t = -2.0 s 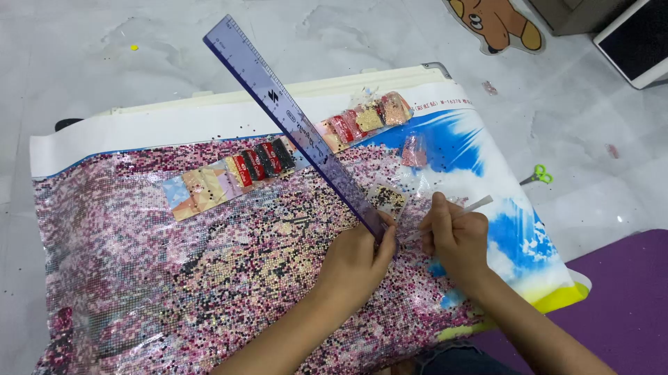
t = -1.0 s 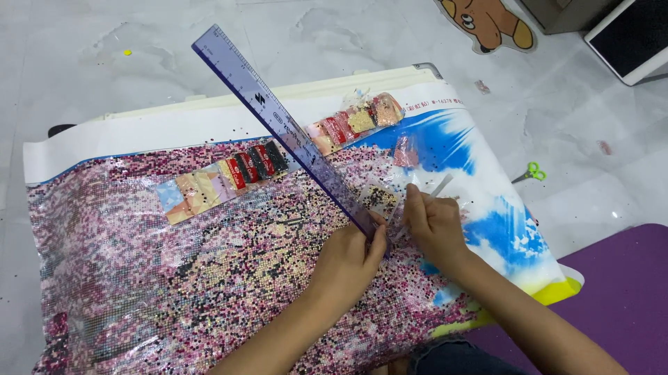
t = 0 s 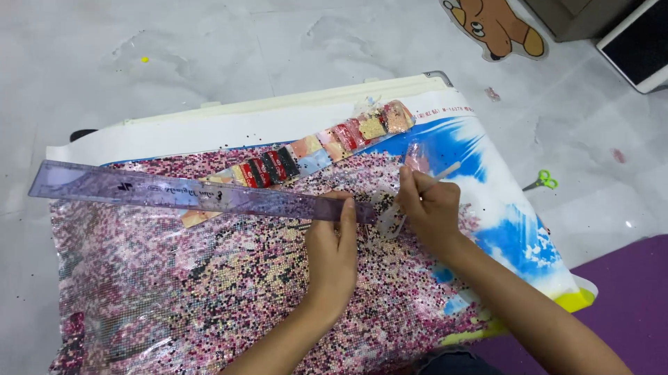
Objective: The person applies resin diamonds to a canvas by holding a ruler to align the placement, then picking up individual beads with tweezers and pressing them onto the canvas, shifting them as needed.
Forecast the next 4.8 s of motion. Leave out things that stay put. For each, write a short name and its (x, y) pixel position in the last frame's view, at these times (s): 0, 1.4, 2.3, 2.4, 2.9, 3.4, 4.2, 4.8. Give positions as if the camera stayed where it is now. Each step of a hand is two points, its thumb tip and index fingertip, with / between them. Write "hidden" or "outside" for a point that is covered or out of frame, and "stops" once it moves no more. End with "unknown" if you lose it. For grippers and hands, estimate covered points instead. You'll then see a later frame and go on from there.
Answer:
translucent purple ruler: (207, 196) (210, 192) (263, 177) (282, 175) (310, 151) (315, 150) (317, 149) (299, 152)
thin clear applicator pen: (426, 185) (412, 201) (476, 226) (477, 230) (462, 228) (434, 264) (447, 253) (431, 265)
left hand: (350, 210)/(357, 205) (352, 210)/(362, 210) (400, 237)/(404, 230) (407, 246)/(409, 241) (403, 247)/(402, 250) (402, 247)/(398, 257) (401, 245)/(400, 252) (395, 238)/(394, 259)
right hand: (401, 168)/(397, 206) (387, 185)/(397, 217) (456, 205)/(444, 237) (454, 210)/(440, 240) (434, 216)/(426, 251) (413, 244)/(435, 267) (425, 237)/(433, 260) (410, 245)/(430, 268)

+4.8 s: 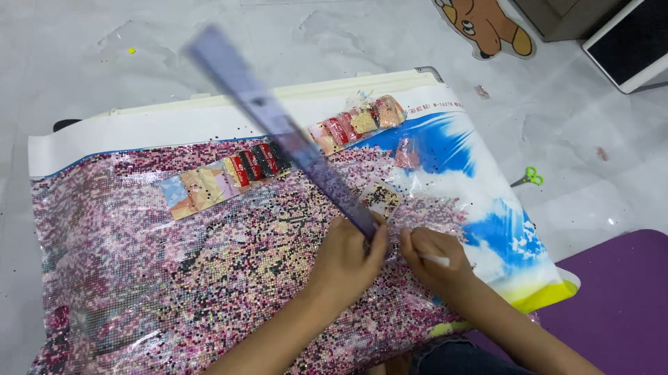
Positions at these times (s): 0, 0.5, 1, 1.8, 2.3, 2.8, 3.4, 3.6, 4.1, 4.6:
translucent purple ruler: (292, 142) (208, 167) (213, 155) (216, 153) (312, 142) (316, 141) (316, 139) (316, 142) (181, 188) (197, 179)
thin clear applicator pen: (422, 255) (433, 168) (418, 175) (434, 183) (454, 221) (434, 241) (442, 229) (424, 247) (436, 180) (421, 180)
left hand: (386, 228)/(385, 249) (347, 201)/(355, 198) (352, 204)/(356, 197) (363, 213)/(368, 208) (397, 238)/(395, 246) (396, 239)/(393, 245) (393, 239)/(390, 238) (393, 239)/(386, 249) (331, 194)/(340, 192) (338, 196)/(347, 195)
right hand: (401, 236)/(421, 258) (417, 151)/(410, 188) (398, 158)/(391, 193) (426, 157)/(413, 200) (428, 208)/(416, 241) (409, 227)/(414, 253) (417, 218)/(419, 245) (401, 233)/(415, 254) (419, 154)/(410, 190) (400, 164)/(395, 195)

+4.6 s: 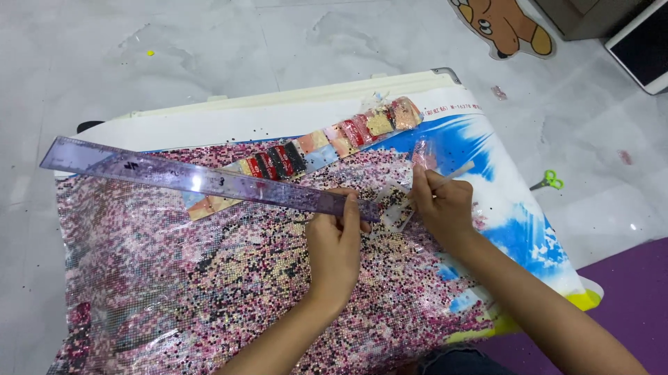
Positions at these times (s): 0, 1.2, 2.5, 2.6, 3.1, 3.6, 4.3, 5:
translucent purple ruler: (214, 182) (255, 161) (324, 147) (323, 144) (327, 145) (244, 176) (249, 173) (268, 156)
thin clear applicator pen: (438, 184) (479, 218) (443, 256) (460, 245) (468, 253) (468, 180) (444, 180) (486, 212)
left hand: (354, 200)/(363, 199) (391, 223)/(394, 218) (414, 244)/(403, 246) (414, 244)/(404, 242) (410, 241)/(402, 245) (364, 206)/(377, 208) (366, 206)/(378, 208) (394, 223)/(399, 225)
right hand: (416, 168)/(411, 199) (452, 186)/(439, 207) (411, 240)/(429, 259) (420, 234)/(434, 253) (432, 228)/(442, 262) (441, 154)/(439, 195) (421, 157)/(422, 199) (467, 186)/(459, 222)

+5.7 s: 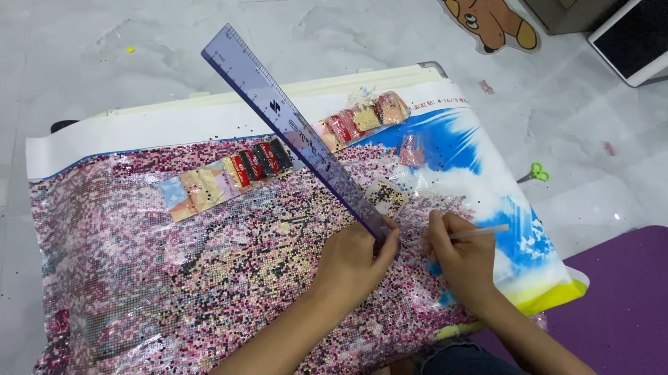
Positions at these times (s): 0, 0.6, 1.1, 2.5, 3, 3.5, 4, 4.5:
translucent purple ruler: (304, 139) (302, 141) (250, 153) (553, 240) (549, 250) (547, 246) (544, 238) (546, 238)
thin clear applicator pen: (463, 234) (463, 239) (492, 230) (429, 153) (433, 152) (434, 152) (424, 158) (423, 159)
left hand: (397, 232)/(394, 244) (397, 232)/(396, 237) (380, 219)/(388, 217) (426, 281)/(412, 262) (429, 286)/(415, 264) (430, 279)/(414, 263) (428, 282)/(413, 264) (428, 285)/(415, 265)
right hand: (432, 214)/(424, 245) (434, 218)/(423, 244) (471, 203)/(447, 222) (410, 139)/(403, 174) (414, 137)/(402, 173) (414, 135)/(402, 172) (402, 148)/(400, 178) (402, 148)/(394, 172)

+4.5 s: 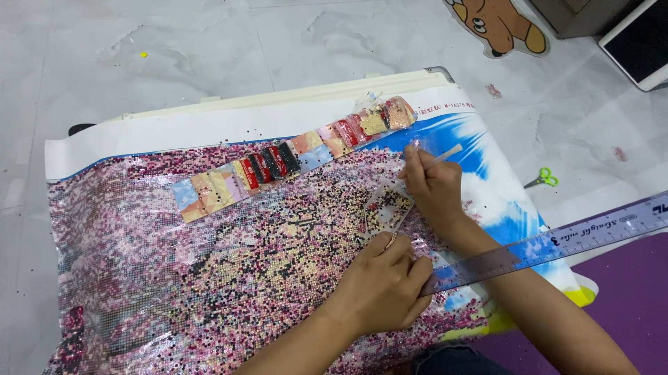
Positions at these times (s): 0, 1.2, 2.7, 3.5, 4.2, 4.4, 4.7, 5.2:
translucent purple ruler: (551, 246) (557, 185) (258, 145) (259, 141) (270, 143) (270, 143) (269, 141) (246, 158)
thin clear applicator pen: (428, 165) (445, 153) (420, 194) (419, 194) (411, 203) (413, 199) (431, 187) (481, 211)
left hand: (432, 290)/(419, 270) (428, 283)/(415, 266) (374, 206)/(374, 204) (376, 208)/(375, 204) (375, 211)/(375, 206) (376, 210)/(375, 206) (378, 207)/(375, 203) (387, 222)/(390, 220)
right hand: (407, 154)/(399, 178) (432, 136)/(413, 172) (398, 179)/(393, 208) (397, 185)/(391, 211) (389, 188)/(394, 211) (393, 186)/(393, 210) (417, 169)/(401, 201) (469, 190)/(444, 219)

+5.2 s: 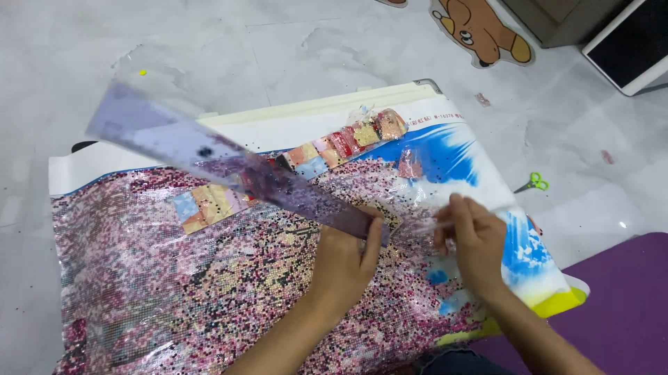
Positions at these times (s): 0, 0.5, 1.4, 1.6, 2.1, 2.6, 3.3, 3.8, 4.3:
translucent purple ruler: (245, 171) (320, 159) (321, 157) (322, 156) (216, 181) (222, 176) (253, 160) (248, 163) (292, 173)
thin clear applicator pen: (470, 217) (463, 239) (456, 244) (437, 257) (435, 177) (417, 192) (406, 204) (432, 184) (465, 252)
left hand: (381, 229)/(384, 227) (400, 248)/(400, 249) (400, 246)/(395, 257) (400, 245)/(395, 260) (348, 207)/(357, 209) (353, 208)/(361, 209) (367, 215)/(367, 219) (364, 216)/(366, 213) (397, 247)/(393, 247)
right hand: (458, 196)/(435, 225) (438, 225)/(427, 253) (429, 231)/(424, 259) (414, 243)/(426, 264) (415, 163)/(406, 198) (398, 180)/(391, 210) (388, 190)/(392, 219) (415, 169)/(400, 202) (420, 229)/(428, 258)

